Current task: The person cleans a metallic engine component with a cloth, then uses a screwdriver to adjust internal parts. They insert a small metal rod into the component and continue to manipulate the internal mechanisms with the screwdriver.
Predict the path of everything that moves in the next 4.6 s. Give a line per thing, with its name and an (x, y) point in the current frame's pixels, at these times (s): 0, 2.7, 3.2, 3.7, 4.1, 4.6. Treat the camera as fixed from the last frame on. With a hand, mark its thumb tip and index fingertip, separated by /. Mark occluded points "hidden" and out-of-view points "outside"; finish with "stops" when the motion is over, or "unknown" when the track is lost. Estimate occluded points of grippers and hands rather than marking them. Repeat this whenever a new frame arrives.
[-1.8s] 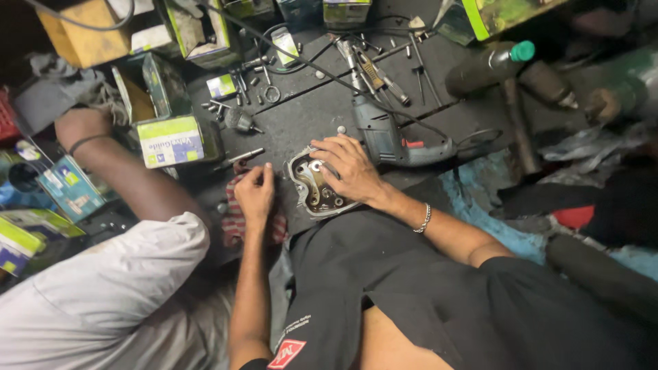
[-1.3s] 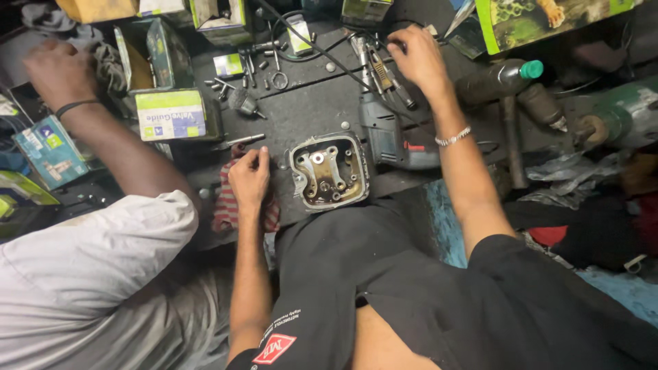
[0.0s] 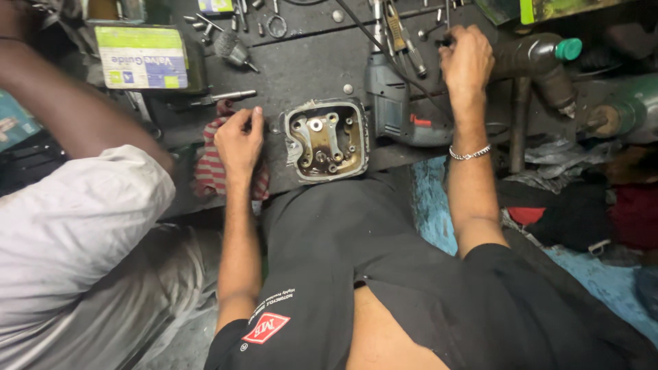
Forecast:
engine valve with long thin stem: (445, 42) hidden hidden hidden hidden (419, 36)
left hand: (257, 109)/(252, 118) (246, 136)/(251, 126) (247, 134)/(250, 125) (246, 132)/(249, 123) (244, 135)/(246, 124) (343, 117)/(334, 79)

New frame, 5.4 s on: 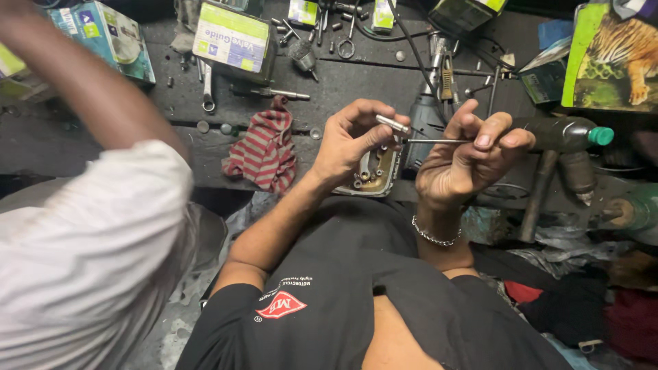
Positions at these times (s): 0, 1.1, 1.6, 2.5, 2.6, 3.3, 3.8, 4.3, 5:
engine valve with long thin stem: (440, 141) (425, 139) (425, 136) (370, 119) (362, 121) (345, 172) (365, 161) (403, 107) (389, 124)
small metal valve guide tube: (392, 123) (386, 124) (387, 127) (354, 97) (350, 95) (347, 126) (349, 137) (352, 148) (364, 157)
left hand: (386, 129)/(389, 113) (380, 126)/(388, 111) (383, 127)/(387, 118) (352, 102)/(360, 92) (343, 97)/(357, 89) (357, 142)/(348, 147) (289, 102)/(292, 100) (356, 159)/(350, 137) (361, 164)/(360, 147)
right hand: (468, 141)/(502, 136) (461, 146)/(488, 147) (455, 140)/(483, 144) (388, 147)/(383, 122) (368, 151)/(361, 137) (371, 190)/(355, 180) (398, 188)/(383, 189) (373, 159)/(379, 138) (372, 163)/(377, 153)

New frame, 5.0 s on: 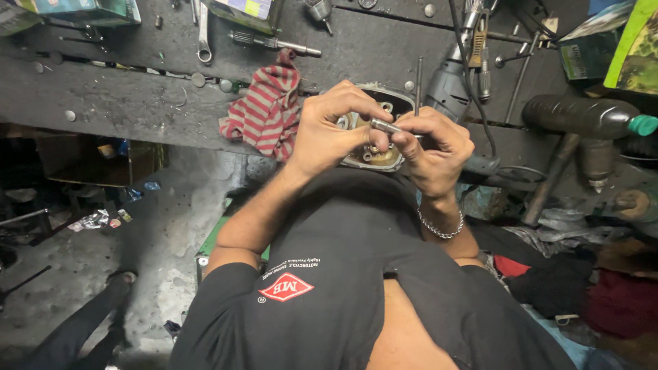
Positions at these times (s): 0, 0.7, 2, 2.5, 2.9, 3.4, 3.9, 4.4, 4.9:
engine valve with long thin stem: (418, 90) (388, 117) (372, 131) (375, 134) (390, 129) (393, 124) (385, 135) (371, 135) (359, 126)
small metal valve guide tube: (386, 126) (351, 81) (358, 99) (340, 100) (355, 105) (355, 109) (366, 114) (352, 97) (348, 101)
left hand: (381, 135)/(382, 114) (343, 86)/(357, 75) (367, 118)/(375, 123) (337, 113)/(347, 91) (356, 118)/(364, 97) (347, 113)/(366, 100) (372, 126)/(375, 104) (361, 113)/(353, 109) (361, 113)/(347, 116)
right hand: (395, 135)/(400, 123) (426, 147)/(407, 152) (382, 144)/(375, 148) (422, 167)/(401, 173) (440, 159)/(413, 162) (435, 122)/(424, 148) (411, 154)/(394, 160) (362, 152)/(369, 149) (361, 153)/(365, 156)

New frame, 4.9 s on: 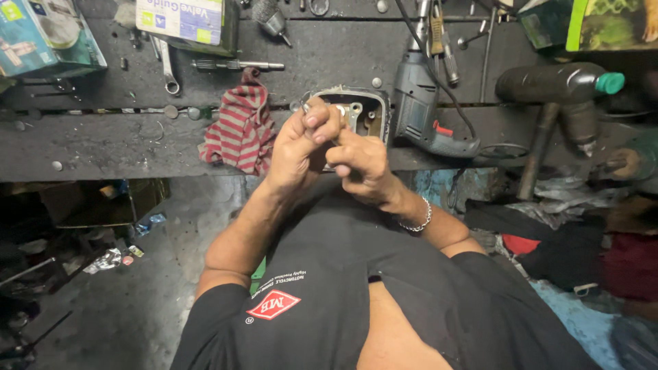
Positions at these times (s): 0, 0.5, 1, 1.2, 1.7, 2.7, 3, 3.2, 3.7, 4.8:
engine valve with long thin stem: (325, 132) (313, 125) (437, 56) (461, 35) outside outside outside outside (534, 58) (464, 108)
small metal valve guide tube: (307, 110) (261, 79) (278, 63) (291, 69) (315, 67) hidden hidden hidden hidden hidden
left hand: (321, 120)/(310, 124) (279, 88)/(270, 92) (289, 70)/(291, 65) (299, 75)/(302, 67) (318, 72)/(325, 62) outside outside outside outside (374, 77)/(379, 45)
right hand: (332, 158)/(335, 159) (338, 165)/(334, 164) (420, 83)/(410, 84) (452, 22)/(465, 1) outside outside outside outside (514, 54)/(520, 49) (464, 150)/(450, 133)

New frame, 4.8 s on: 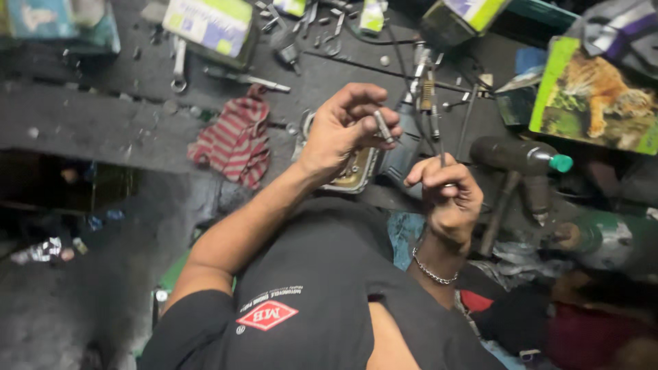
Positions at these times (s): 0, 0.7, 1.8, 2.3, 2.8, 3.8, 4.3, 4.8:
engine valve with long thin stem: (443, 159) (403, 180) (382, 188) (468, 103) (559, 13) (474, 127) (458, 140) (453, 139)
small metal valve guide tube: (382, 126) (380, 136) hidden (416, 124) hidden hidden hidden hidden
green and white valve guide box: (461, 18) (461, 18) (461, 18) (461, 18) outside hidden hidden outside
left hand: (372, 119)/(380, 94) (364, 129)/(382, 119) (340, 91)/(343, 99) (419, 128)/(421, 116) (481, 11)/outside unknown
right hand: (439, 194)/(429, 178) (439, 218)/(411, 223) (394, 209)/(389, 212) unknown

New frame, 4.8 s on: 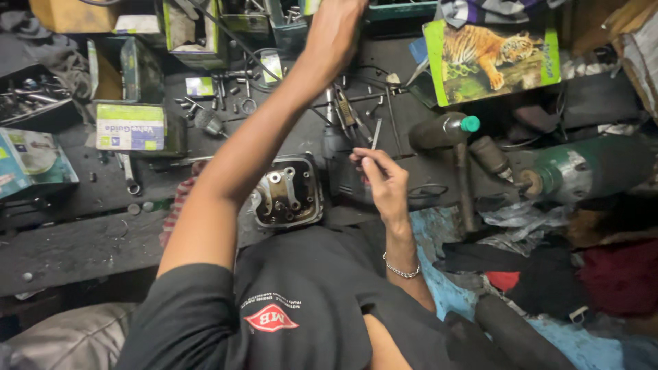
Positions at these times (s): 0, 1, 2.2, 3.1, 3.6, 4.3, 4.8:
engine valve with long thin stem: (375, 138) (344, 135) (319, 172) (307, 170) (308, 184) (287, 190) (272, 176)
small metal valve guide tube: hidden (301, 172) (290, 162) (273, 149) (289, 163) (277, 167) (239, 152)
green and white valve guide box: (329, 23) (282, 65) stops
left hand: (362, 19)/(364, 5) (293, 184)/(276, 155) (292, 172)/(287, 152) (264, 151)/(275, 139) (283, 169)/(302, 166) (282, 174)/(282, 177) (272, 169)/(270, 166)
right hand: (366, 161)/(357, 152) (316, 176)/(318, 166) (327, 168)/(323, 160) (337, 186)/(334, 190) (312, 200)/(313, 201) (292, 202)/(293, 198) (290, 192)/(287, 192)

